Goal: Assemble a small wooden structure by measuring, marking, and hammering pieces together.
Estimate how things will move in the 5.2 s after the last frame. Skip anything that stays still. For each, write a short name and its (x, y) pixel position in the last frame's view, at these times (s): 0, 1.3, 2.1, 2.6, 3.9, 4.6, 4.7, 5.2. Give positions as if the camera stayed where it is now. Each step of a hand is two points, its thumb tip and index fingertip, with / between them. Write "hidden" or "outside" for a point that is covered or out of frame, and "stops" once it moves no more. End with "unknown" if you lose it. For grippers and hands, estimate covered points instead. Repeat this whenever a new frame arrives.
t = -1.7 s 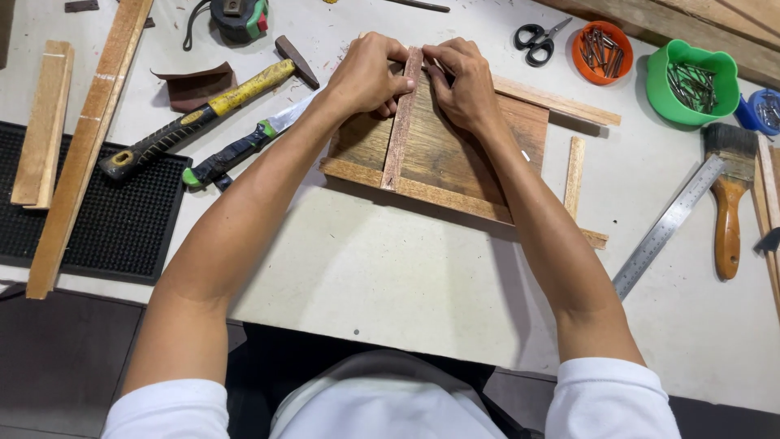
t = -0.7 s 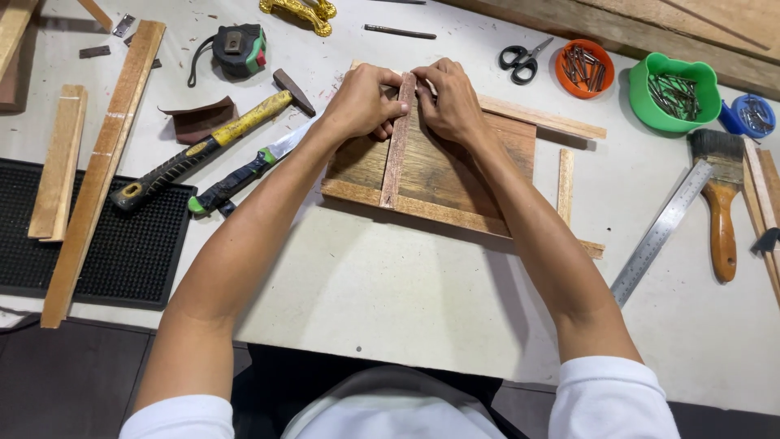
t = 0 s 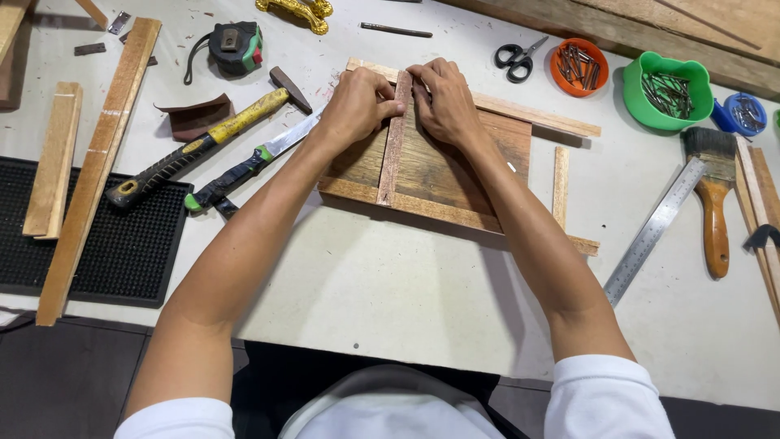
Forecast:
small nail: hidden hidden hidden hidden hidden hidden (759, 133) (612, 131)
left hand: (402, 107)/(393, 101) (392, 150)/(385, 133) (597, 203)/(602, 180) (729, 189)/(738, 173) (765, 129)/(757, 126) (775, 130)/(772, 126) (761, 129)/(756, 124) (611, 135)/(602, 128)
right hand: (418, 87)/(411, 70) (405, 152)/(408, 122) (641, 224)/(657, 198) (775, 218)/outside (777, 141)/(779, 142) outside (764, 140)/(769, 138) (613, 137)/(618, 133)

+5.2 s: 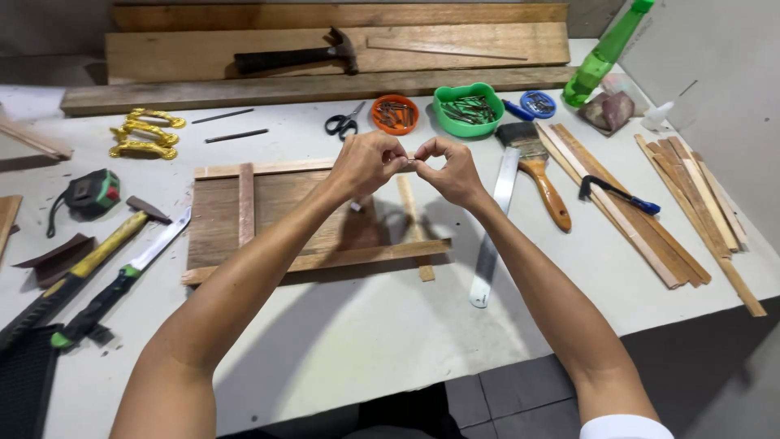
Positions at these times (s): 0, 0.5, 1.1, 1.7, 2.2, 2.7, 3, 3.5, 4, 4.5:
wooden frame of two rails and a crosspiece: (246, 213) (246, 213) (246, 213) (254, 225) (250, 227) (251, 229) (252, 229) (251, 227) (258, 228) (257, 229)
small nail: (409, 160) (286, 171) (245, 181) (247, 170) stops
left hand: (407, 164)/(401, 160) (284, 175)/(283, 176) (218, 192)/(223, 180) (245, 193)/(240, 160) (242, 191)/(237, 159) (244, 193)/(233, 163) (245, 192)/(235, 163) (241, 192)/(236, 156) (231, 172)/(238, 153) (232, 158)/(234, 163)
right hand: (414, 164)/(418, 159) (290, 171)/(291, 167) (253, 176)/(255, 176) (252, 165)/(253, 164) (252, 166)/(252, 165) (250, 171)/(250, 168) stops

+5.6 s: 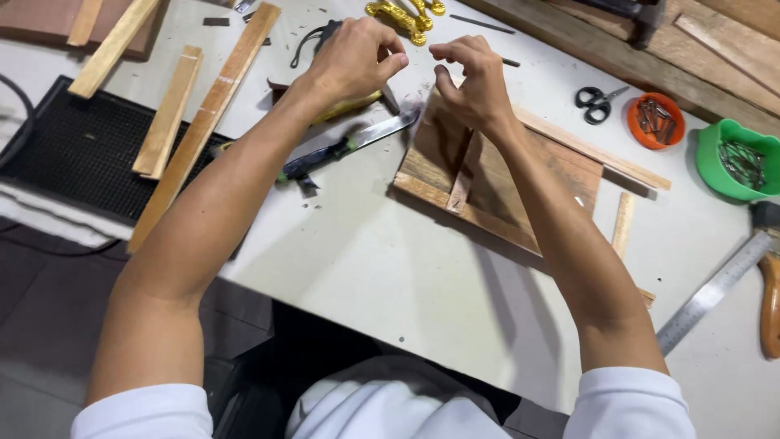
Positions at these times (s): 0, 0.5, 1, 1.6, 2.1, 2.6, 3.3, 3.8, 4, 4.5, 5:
wooden frame of two rails and a crosspiece: (469, 161) (469, 161) (469, 161) (469, 161) (469, 161) (486, 166) (484, 182) stops
hammer with yellow and black handle: (341, 110) (300, 130) (329, 104) (495, 96) (473, 101) (468, 91) (468, 105) (470, 116) (466, 114) (473, 108) (486, 91)
left hand: (402, 59)/(399, 56) (317, 138)/(317, 117) (348, 118)/(340, 84) (498, 101)/(497, 85) (471, 100)/(464, 104) (476, 124)/(458, 95) (481, 114)/(452, 114) (478, 121)/(462, 123) (476, 120)/(460, 119) (472, 115)/(491, 80) (484, 101)/(509, 54)
right hand: (441, 67)/(431, 52) (361, 113)/(347, 101) (377, 91)/(373, 80) (537, 97)/(542, 76) (541, 102)/(551, 109) (495, 129)/(516, 101) (488, 143)/(507, 119) stops

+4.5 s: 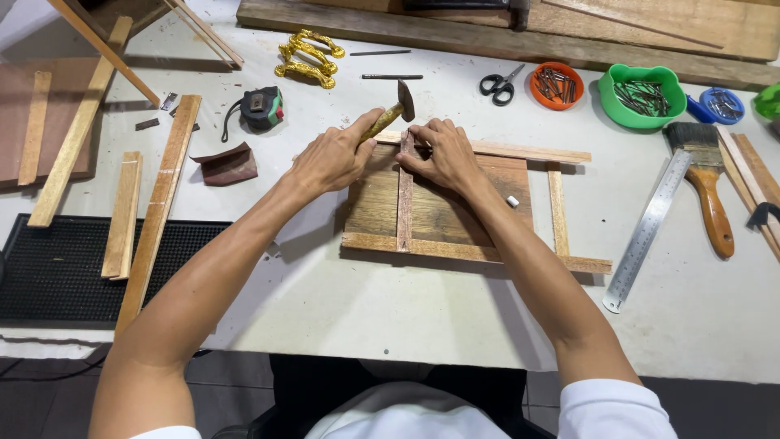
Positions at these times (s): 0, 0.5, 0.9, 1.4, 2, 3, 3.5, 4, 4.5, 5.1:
wooden frame of two rails and a crosspiece: (406, 194) (406, 196) (407, 194) (405, 195) (406, 194) (405, 192) (404, 194) (405, 191) (406, 192) (397, 211)
hammer with yellow and black handle: (360, 140) (360, 125) (361, 147) (362, 152) (363, 153) (359, 140) (363, 154) (361, 125) (359, 151) (256, 179)
left hand: (372, 142)/(379, 107) (374, 128)/(381, 83) (374, 146)/(382, 114) (373, 154)/(382, 131) (375, 151)/(382, 133) (373, 137)/(374, 112) (372, 154)/(375, 137) (375, 120)/(374, 93) (376, 150)/(373, 155) (275, 171)/(269, 168)
right hand: (397, 162)/(413, 130) (399, 161)/(414, 134) (399, 160)/(412, 132) (398, 160)/(411, 135) (399, 158)/(413, 135) (397, 159)/(413, 130) (396, 159)/(413, 141) (397, 158)/(412, 130) (399, 158)/(416, 134) (328, 165)/(327, 115)

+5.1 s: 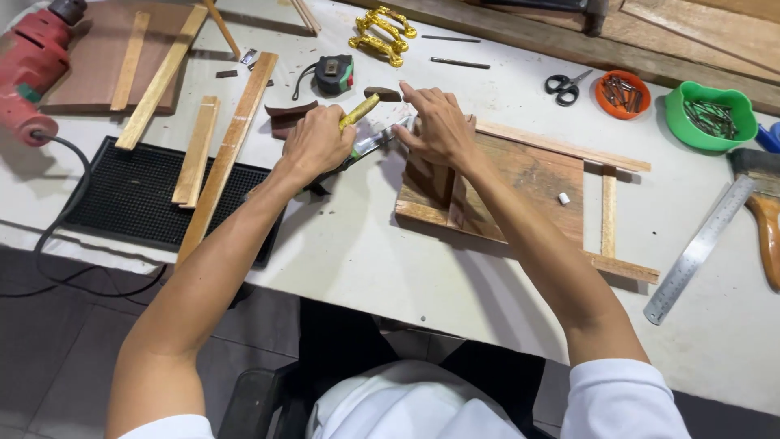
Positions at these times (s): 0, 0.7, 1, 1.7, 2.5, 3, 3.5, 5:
wooden frame of two rails and a crosspiece: (459, 185) (459, 185) (459, 185) (460, 168) (468, 171) (470, 170) (468, 170) (476, 143)
hammer with yellow and black handle: (329, 132) (304, 156) (300, 163) stops
left hand: (350, 126)/(341, 124) (327, 155)/(316, 142) (381, 145)/(369, 132) (461, 176)/(442, 174) (468, 125)/(462, 115) (469, 123)/(466, 115) (459, 132)/(451, 136) (467, 144)/(449, 138)
right hand: (396, 130)/(404, 83) (381, 154)/(378, 120) (431, 137)/(426, 115) (472, 180)/(470, 141) (481, 132)/(485, 120) (485, 128)/(485, 117) (481, 129)/(481, 115) (510, 119)/(519, 119)

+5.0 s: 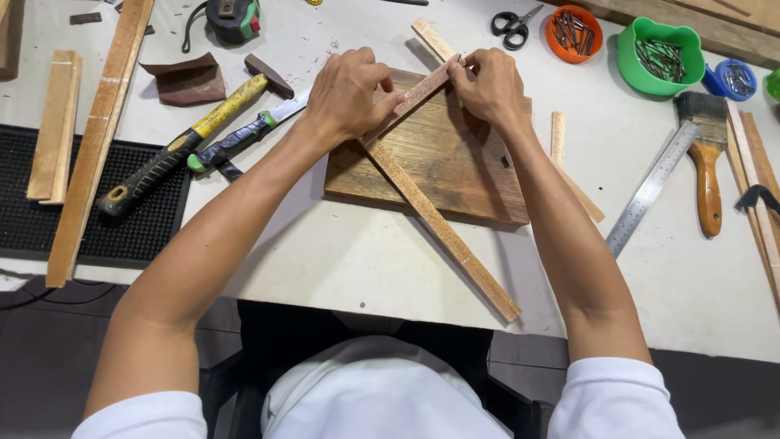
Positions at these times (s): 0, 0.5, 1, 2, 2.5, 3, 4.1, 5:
wooden frame of two rails and a crosspiece: (412, 99) (414, 85) (446, 71) (447, 84) (455, 65) (435, 41) outside outside
left hand: (402, 99)/(381, 93) (378, 116)/(359, 113) (402, 75)/(388, 42) (404, 110)/(383, 96) (425, 103)/(406, 96) (405, 76)/(396, 74) outside outside
right hand: (454, 68)/(465, 68) (478, 66)/(470, 43) (508, 77)/(517, 66) (490, 87)/(491, 67) (496, 68)/(507, 31) (494, 98)/(515, 62) outside outside

